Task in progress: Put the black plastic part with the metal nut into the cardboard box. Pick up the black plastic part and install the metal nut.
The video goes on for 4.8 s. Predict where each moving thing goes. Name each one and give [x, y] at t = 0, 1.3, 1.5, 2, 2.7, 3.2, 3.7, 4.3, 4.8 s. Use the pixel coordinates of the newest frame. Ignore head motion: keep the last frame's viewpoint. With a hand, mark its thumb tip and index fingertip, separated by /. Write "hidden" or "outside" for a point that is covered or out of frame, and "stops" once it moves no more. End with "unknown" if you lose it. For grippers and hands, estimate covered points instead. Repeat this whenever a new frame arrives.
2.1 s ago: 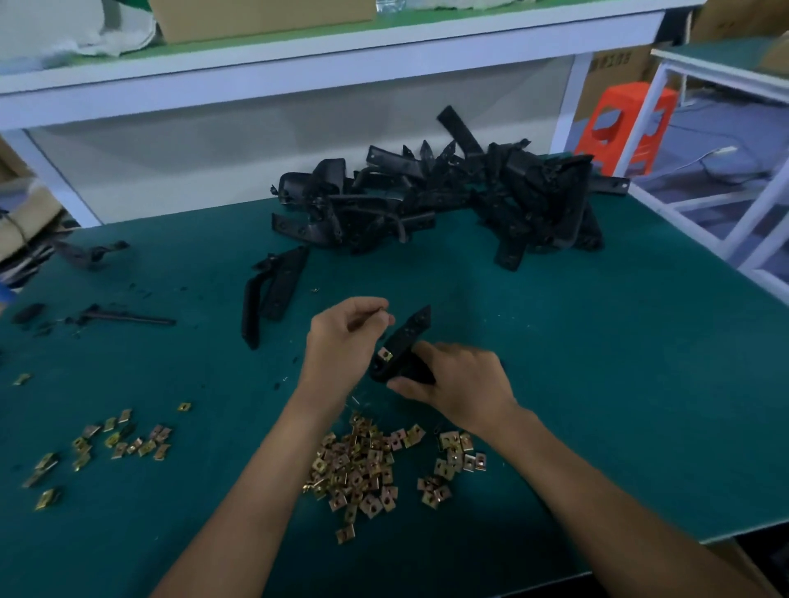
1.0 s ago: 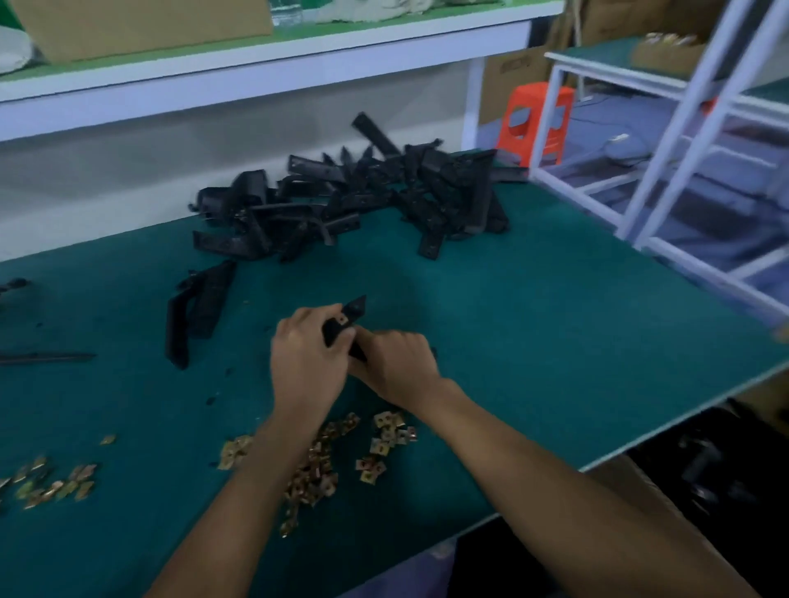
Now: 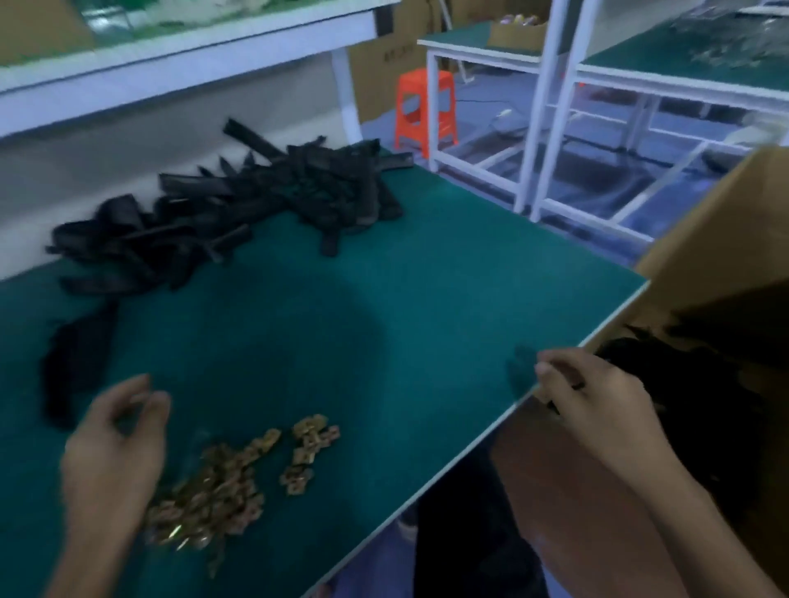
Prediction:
black plastic bracket: [57, 376] [291, 317] [325, 302] [310, 309] [274, 330] [273, 328] [268, 331] [264, 334] [262, 335]
brass clip nut: hidden hidden hidden hidden hidden [202, 405] [176, 352] [205, 335] [217, 334]
left hand: [154, 392]/[145, 381] [271, 359]/[271, 354] [292, 382]/[294, 384] [268, 396]/[267, 406] [208, 409]/[207, 404] [200, 408]/[204, 400] [178, 356]/[179, 347] [195, 335]/[203, 328] [210, 335]/[211, 339]
right hand: [542, 369]/[537, 361] [263, 302]/[275, 319] [295, 290]/[298, 303] [278, 297]/[288, 305] [243, 347]/[258, 314] [244, 347]/[261, 314] [239, 349]/[255, 319] stops

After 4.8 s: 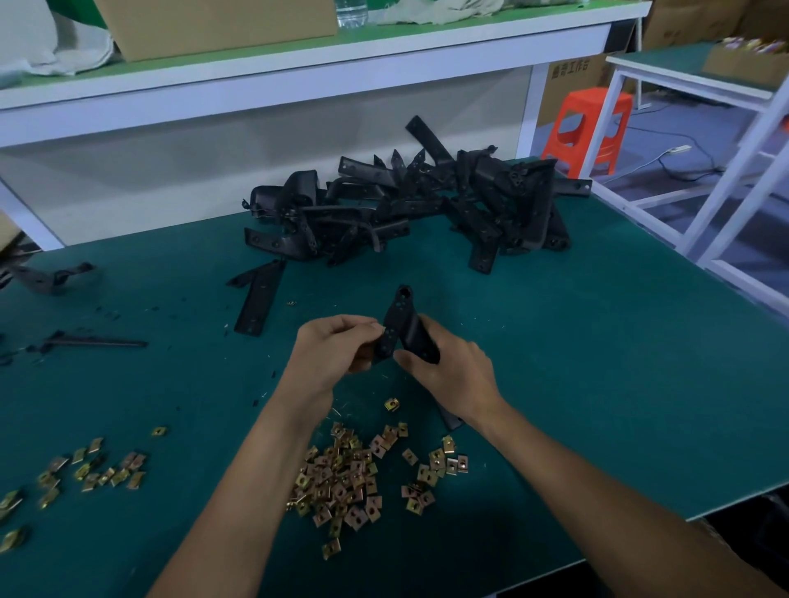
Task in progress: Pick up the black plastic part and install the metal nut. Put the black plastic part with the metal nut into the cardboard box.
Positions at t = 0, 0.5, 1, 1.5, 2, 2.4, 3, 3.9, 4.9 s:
black plastic bracket: [413, 335] [417, 331] [422, 329] [421, 330] [417, 331] [415, 330] [413, 334] outside hidden
brass clip nut: [383, 324] [391, 325] [394, 321] [393, 321] [387, 327] [385, 329] [386, 331] outside hidden
brass clip nut: hidden hidden hidden [350, 354] [384, 289] [394, 290] [539, 372] outside hidden
left hand: [378, 325]/[381, 329] [365, 338]/[393, 354] [386, 386]/[387, 382] [346, 356]/[356, 342] [377, 288]/[385, 278] [390, 289]/[394, 279] [403, 297]/[403, 286] [520, 436]/[543, 439] [275, 322]/[230, 309]
right hand: [398, 349]/[412, 316] [402, 342]/[414, 328] [405, 338]/[413, 323] [403, 339]/[413, 323] [400, 343]/[421, 307] [401, 345]/[420, 305] [397, 347]/[417, 308] outside [474, 364]/[477, 348]

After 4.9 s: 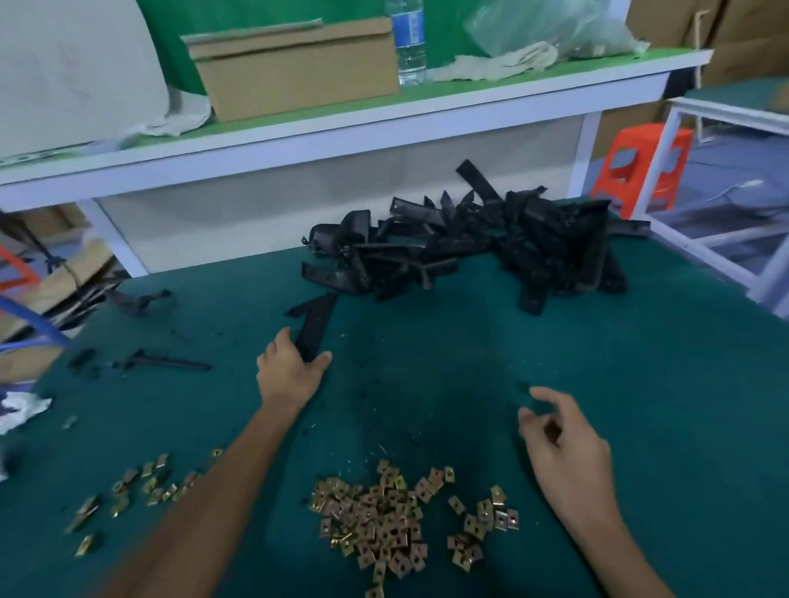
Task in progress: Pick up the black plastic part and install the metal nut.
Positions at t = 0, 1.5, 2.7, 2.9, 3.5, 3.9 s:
black plastic bracket: [313, 325] [457, 413] [452, 423] [452, 426] [458, 408] [460, 405]
brass clip nut: hidden [393, 381] [421, 410] [421, 416] [430, 405] [431, 402]
left hand: [326, 353]/[286, 338] [388, 382]/[394, 372] [425, 402]/[436, 380] [426, 410]/[443, 383] [438, 414]/[427, 400] [436, 413]/[425, 392]
right hand: [525, 411]/[528, 393] [447, 432]/[464, 402] [442, 445]/[453, 400] [442, 446]/[453, 403] [457, 416]/[472, 423] [458, 414]/[472, 418]

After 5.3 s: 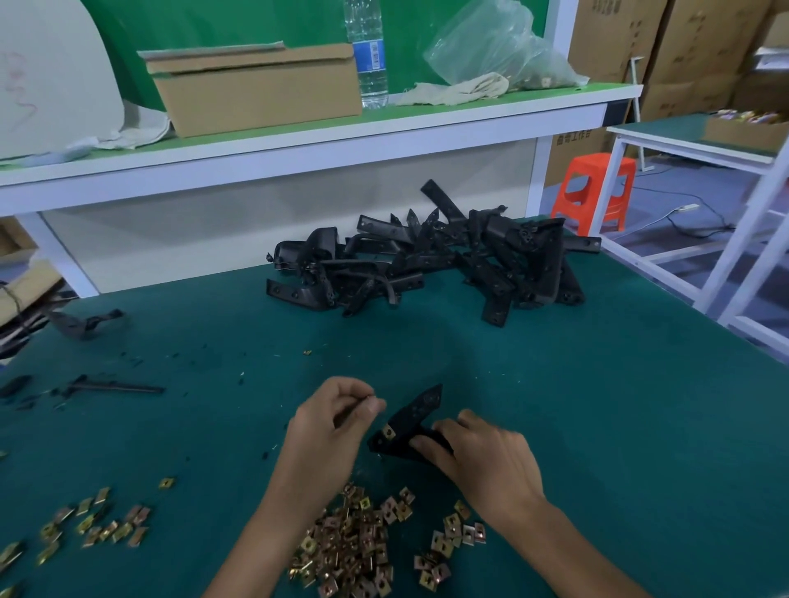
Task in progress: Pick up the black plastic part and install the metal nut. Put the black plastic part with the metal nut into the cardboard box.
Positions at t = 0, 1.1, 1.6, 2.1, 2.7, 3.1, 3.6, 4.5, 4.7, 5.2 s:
black plastic bracket: [409, 432] [408, 437] [417, 426] [423, 423] [659, 560] outside hidden hidden hidden hidden
black plastic bracket: [496, 292] [496, 292] [496, 292] [496, 292] [496, 292] [496, 292] [496, 292] [458, 304] [414, 333] [336, 378]
black plastic bracket: hidden hidden hidden hidden hidden hidden hidden hidden [427, 292] [372, 361]
black plastic bracket: hidden hidden hidden hidden hidden hidden hidden [528, 270] [481, 287] [457, 326]
black plastic bracket: hidden hidden hidden hidden hidden hidden hidden hidden [418, 266] [407, 338]
brass clip nut: [388, 433] hidden hidden [391, 434] [643, 511] outside hidden hidden hidden hidden
brass clip nut: [375, 398] [404, 403] [413, 417] [419, 411] [707, 526] outside hidden hidden hidden hidden
left hand: [377, 399]/[376, 397] [399, 401]/[405, 402] [422, 419]/[414, 402] [427, 425]/[418, 404] [533, 475]/[542, 460] [639, 568]/[653, 550] [416, 479]/[427, 470] [256, 456]/[251, 435] [256, 453]/[258, 440] [235, 411]/[244, 417]
right hand: [416, 438]/[437, 432] [412, 445]/[440, 458] [418, 446]/[431, 434] [422, 439]/[439, 439] outside/[660, 555] outside [689, 522]/[696, 497] [431, 291]/[453, 278] [390, 329]/[403, 333] [377, 413]/[344, 365]

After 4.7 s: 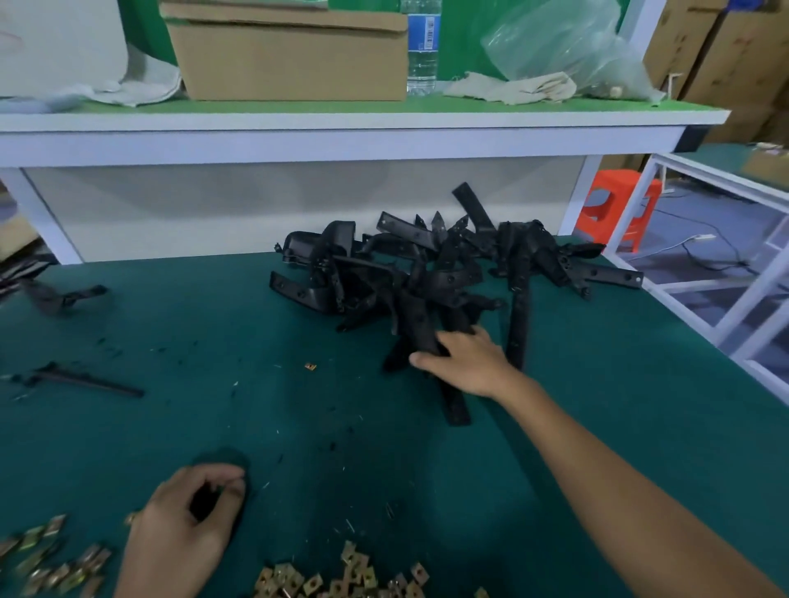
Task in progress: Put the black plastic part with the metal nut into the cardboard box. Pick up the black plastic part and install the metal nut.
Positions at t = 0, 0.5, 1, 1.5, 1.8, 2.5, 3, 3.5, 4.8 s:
black plastic bracket: [434, 360] [351, 425] [430, 530] [505, 544] [498, 549] [494, 556] [498, 552] [500, 546] [490, 567]
black plastic bracket: [454, 314] [394, 400] [409, 426] stops
black plastic bracket: [519, 321] [487, 363] stops
black plastic bracket: [450, 286] [427, 367] stops
brass clip nut: hidden hidden hidden hidden hidden [392, 531] [407, 519] [429, 529] hidden
left hand: [244, 489]/[248, 477] [225, 453]/[235, 457] [417, 515]/[429, 477] outside [420, 560]/[422, 566] [386, 535]/[397, 526] [405, 524]/[413, 505] [423, 517]/[436, 518] [457, 557]/[469, 529]
right hand: [411, 356]/[421, 357] [398, 477]/[366, 419] [432, 566]/[447, 508] [465, 545]/[490, 536] [464, 550]/[481, 522] [464, 544]/[476, 524] [475, 539]/[482, 517] [479, 538]/[476, 512] [468, 560]/[454, 525]

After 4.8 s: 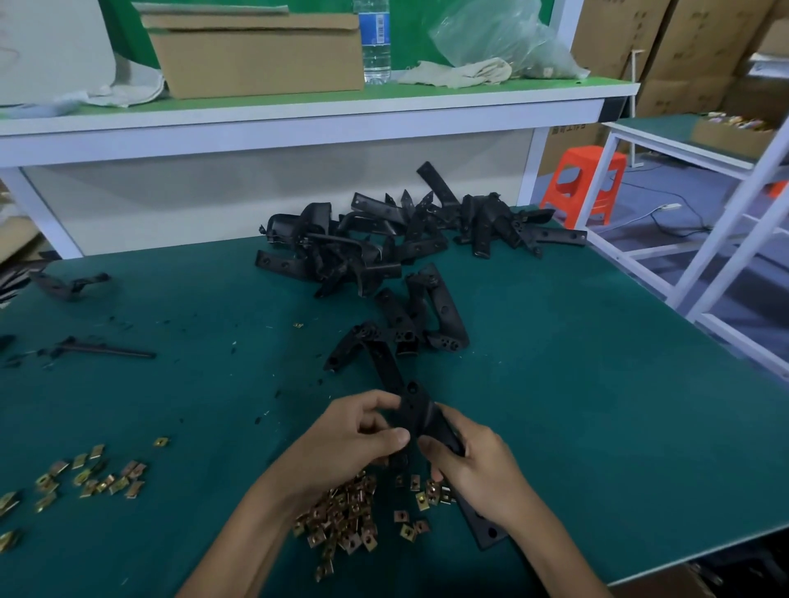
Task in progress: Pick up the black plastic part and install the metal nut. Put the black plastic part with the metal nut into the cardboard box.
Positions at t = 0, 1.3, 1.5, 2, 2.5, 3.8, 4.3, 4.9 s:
black plastic bracket: [441, 444] [460, 430] [457, 432] [448, 434] [444, 434] outside hidden hidden
brass clip nut: hidden [419, 404] [414, 407] [403, 421] [400, 427] [631, 552] hidden hidden
brass clip nut: hidden hidden hidden [400, 377] [404, 378] [675, 531] hidden hidden
left hand: [412, 429]/[420, 409] [394, 457]/[389, 452] [390, 444]/[391, 440] [399, 376]/[400, 384] [408, 370]/[401, 401] [469, 441]/[463, 432] [431, 500]/[429, 474] [317, 494]/[316, 514]
right hand: [424, 437]/[415, 419] [441, 414]/[437, 395] [438, 418]/[435, 395] [430, 424]/[426, 397] [427, 428]/[420, 403] outside/[663, 547] outside [368, 377]/[386, 341]

